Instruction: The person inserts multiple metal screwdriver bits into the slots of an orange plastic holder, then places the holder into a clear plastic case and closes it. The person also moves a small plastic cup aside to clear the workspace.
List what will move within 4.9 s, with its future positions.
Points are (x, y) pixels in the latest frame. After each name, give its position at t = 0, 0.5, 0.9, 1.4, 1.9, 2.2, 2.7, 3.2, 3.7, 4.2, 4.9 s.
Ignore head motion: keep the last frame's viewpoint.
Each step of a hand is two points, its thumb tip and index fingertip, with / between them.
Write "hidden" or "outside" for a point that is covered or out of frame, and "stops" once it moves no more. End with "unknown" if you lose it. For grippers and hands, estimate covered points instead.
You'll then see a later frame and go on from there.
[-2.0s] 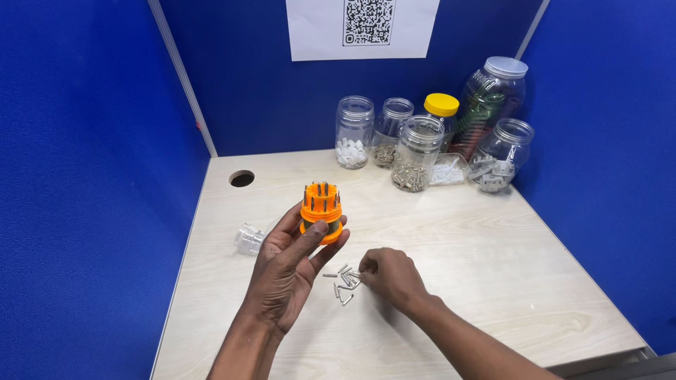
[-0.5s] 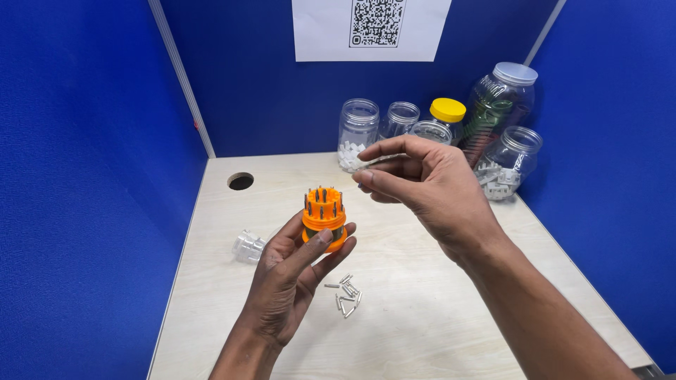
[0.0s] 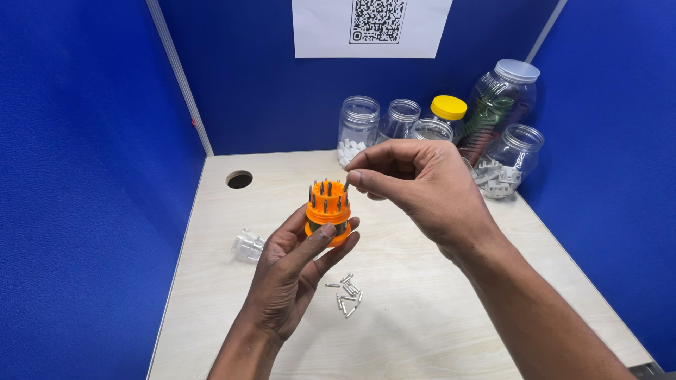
orange plastic bit holder: (328, 212) (330, 216) (330, 216) (328, 217) (327, 216) (328, 220) (339, 224) (347, 217) (355, 228) (334, 245) (325, 250)
metal screwdriver bit: (346, 184) (346, 191) (346, 192) (345, 191) (343, 191) (345, 196) (357, 200) (369, 190) (372, 205) hidden hidden
left hand: (336, 227)/(340, 202) (339, 230)/(342, 204) (341, 231)/(341, 203) (337, 233)/(338, 204) (337, 231)/(336, 203) (339, 236)/(340, 207) (348, 239)/(350, 211) (361, 233)/(355, 204) (370, 243)/(358, 209) (348, 259)/(338, 231) (338, 267)/(331, 236)
right hand: (356, 180)/(351, 168) (355, 188)/(348, 180) (351, 190)/(348, 184) (351, 192)/(348, 186) (350, 195)/(345, 185) (352, 199)/(345, 191) (365, 204)/(358, 197) (375, 187)/(367, 180) (383, 206)/(376, 196) (370, 222)/(361, 215) (338, 297)/(339, 293)

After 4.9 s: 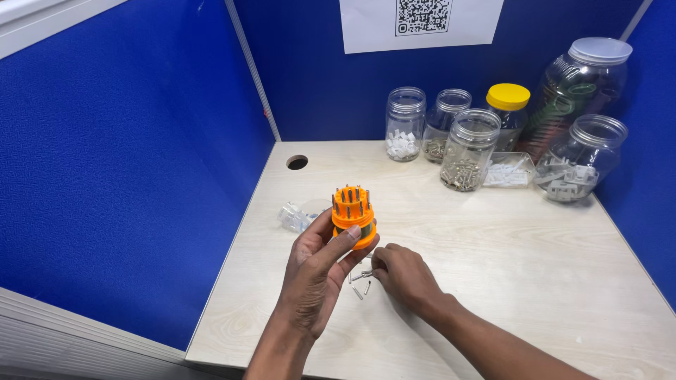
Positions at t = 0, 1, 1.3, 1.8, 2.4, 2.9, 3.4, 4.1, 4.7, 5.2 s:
orange plastic bit holder: (353, 217) (373, 213) (376, 217) (363, 216) (349, 218) (354, 216) (354, 219) (345, 222) stops
metal screwdriver bit: (370, 272) (387, 185) (386, 195) hidden hidden hidden hidden hidden hidden hidden
metal screwdriver bit: hidden hidden hidden hidden (381, 248) (384, 170) (367, 193) hidden hidden hidden
metal screwdriver bit: hidden hidden hidden hidden hidden hidden hidden hidden (373, 271) (395, 235)
left hand: (359, 231)/(363, 208) (380, 229)/(378, 199) (383, 230)/(381, 202) (368, 228)/(352, 199) (348, 232)/(341, 202) (354, 231)/(346, 199) (353, 234)/(349, 203) (344, 240)/(339, 204) (340, 241)/(339, 203) (333, 238)/(332, 204)
right hand: (377, 272)/(379, 270) (390, 183)/(387, 173) (392, 194)/(389, 185) (390, 236)/(388, 223) (390, 251)/(381, 240) (398, 165)/(392, 158) (373, 189)/(370, 182) (374, 240)/(370, 227) (381, 272)/(380, 271) (395, 232)/(386, 235)

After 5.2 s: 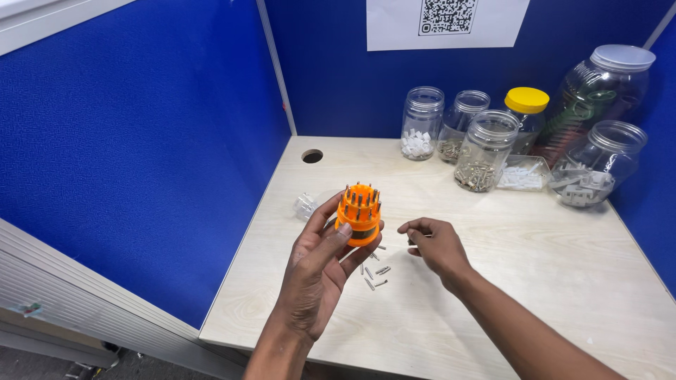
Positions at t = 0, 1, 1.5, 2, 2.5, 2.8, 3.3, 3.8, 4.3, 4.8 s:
orange plastic bit holder: (359, 215) (362, 210) (360, 211) (359, 213) (360, 212) (360, 212) (338, 218) (352, 222) (352, 220) (363, 215)
metal screwdriver bit: (409, 233) (377, 181) (375, 184) (375, 188) (376, 189) (377, 191) hidden hidden hidden hidden
metal screwdriver bit: hidden hidden hidden hidden hidden hidden hidden (383, 268) (398, 241) (384, 176)
left hand: (352, 229)/(351, 197) (352, 216)/(361, 200) (350, 217)/(357, 200) (350, 219)/(357, 202) (350, 219)/(356, 203) (351, 218)/(358, 202) (327, 224)/(337, 210) (344, 229)/(350, 216) (342, 226)/(350, 210) (354, 221)/(362, 205)
right hand: (410, 230)/(400, 233) (382, 173)/(375, 160) (382, 176)/(374, 163) (380, 179)/(372, 169) (385, 181)/(375, 170) (383, 186)/(369, 179) (391, 207)/(385, 198) (388, 268)/(392, 267) (402, 243)/(396, 239) (393, 182)/(388, 174)

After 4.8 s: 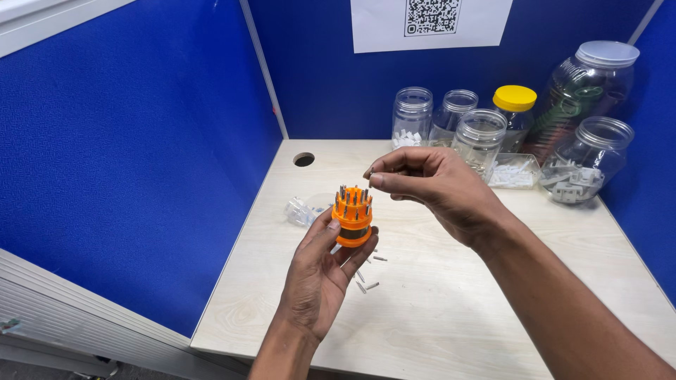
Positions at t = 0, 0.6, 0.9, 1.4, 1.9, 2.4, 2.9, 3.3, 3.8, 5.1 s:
orange plastic bit holder: (352, 217) (356, 214) (358, 215) (363, 214) (354, 219) (340, 230) (343, 230) (350, 227) (357, 225) (336, 239)
metal screwdriver bit: (371, 178) (369, 187) (373, 187) (379, 190) hidden hidden hidden hidden hidden hidden
metal screwdriver bit: hidden hidden hidden hidden hidden (375, 244) (383, 206) (377, 189) (372, 199) hidden
left hand: (341, 224)/(351, 207) (346, 220)/(354, 204) (347, 220)/(356, 204) (352, 220)/(360, 204) (343, 225)/(351, 210) (327, 232)/(340, 221) (323, 230)/(339, 222) (330, 225)/(355, 222) (337, 223)/(362, 218) (314, 237)/(339, 236)
right hand: (379, 184)/(375, 177) (379, 189)/(373, 182) (383, 189)/(377, 181) (385, 195)/(378, 183) (389, 187)/(380, 172) (371, 254)/(374, 248) (384, 209)/(376, 203) (387, 181)/(380, 171) (385, 201)/(378, 187) (376, 290)/(376, 287)

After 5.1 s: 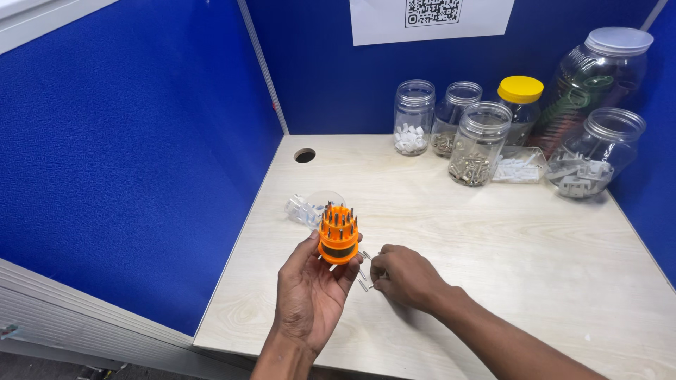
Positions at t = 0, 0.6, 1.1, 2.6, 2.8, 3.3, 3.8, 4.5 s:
orange plastic bit holder: (338, 235) (346, 235) (348, 233) (348, 224) (349, 222) (342, 220) (333, 230) (344, 230)
metal screwdriver bit: (374, 286) (379, 193) (370, 209) (370, 200) (372, 201) hidden hidden hidden
metal screwdriver bit: (383, 258) (383, 258) (383, 258) (383, 258) (383, 258) (383, 258) (379, 254) (373, 197)
left hand: (315, 233)/(341, 232) (324, 229)/(349, 231) (325, 226)/(350, 230) (323, 224)/(349, 226) (326, 225)/(345, 215) (318, 221)/(340, 219) (312, 232)/(334, 228) (320, 227)/(343, 228)
right hand: (379, 285)/(379, 282) (395, 195)/(388, 183) (383, 208)/(369, 194) (382, 196)/(372, 186) (383, 198)/(373, 188) (385, 191)/(376, 177) (385, 261)/(389, 256) (390, 197)/(382, 188)

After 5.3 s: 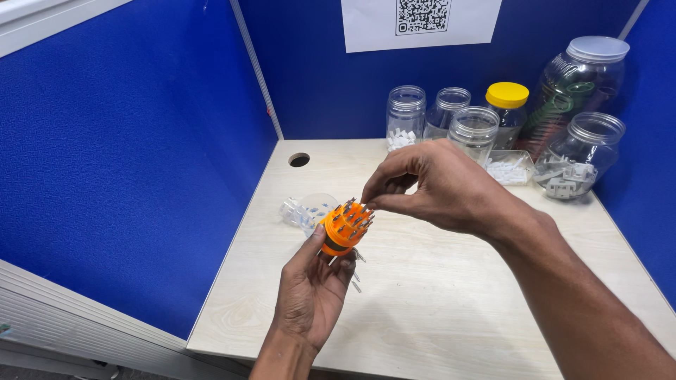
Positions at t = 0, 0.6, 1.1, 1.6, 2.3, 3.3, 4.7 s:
orange plastic bit holder: (344, 229) (344, 227) (344, 227) (342, 231) (319, 243) (328, 247) (345, 237)
metal screwdriver bit: hidden hidden hidden hidden hidden (360, 257) (364, 207)
left hand: (321, 228)/(340, 229) (322, 226)/(341, 227) (320, 225)/(340, 228) (321, 226)/(348, 229) (296, 242)/(328, 241) (306, 241)/(334, 239) (323, 232)/(350, 236)
right hand: (377, 205)/(365, 193) (381, 204)/(368, 192) (379, 205)/(369, 195) (372, 206)/(364, 197) (364, 246)/(363, 241) (368, 261)/(372, 259) (373, 204)/(369, 174)

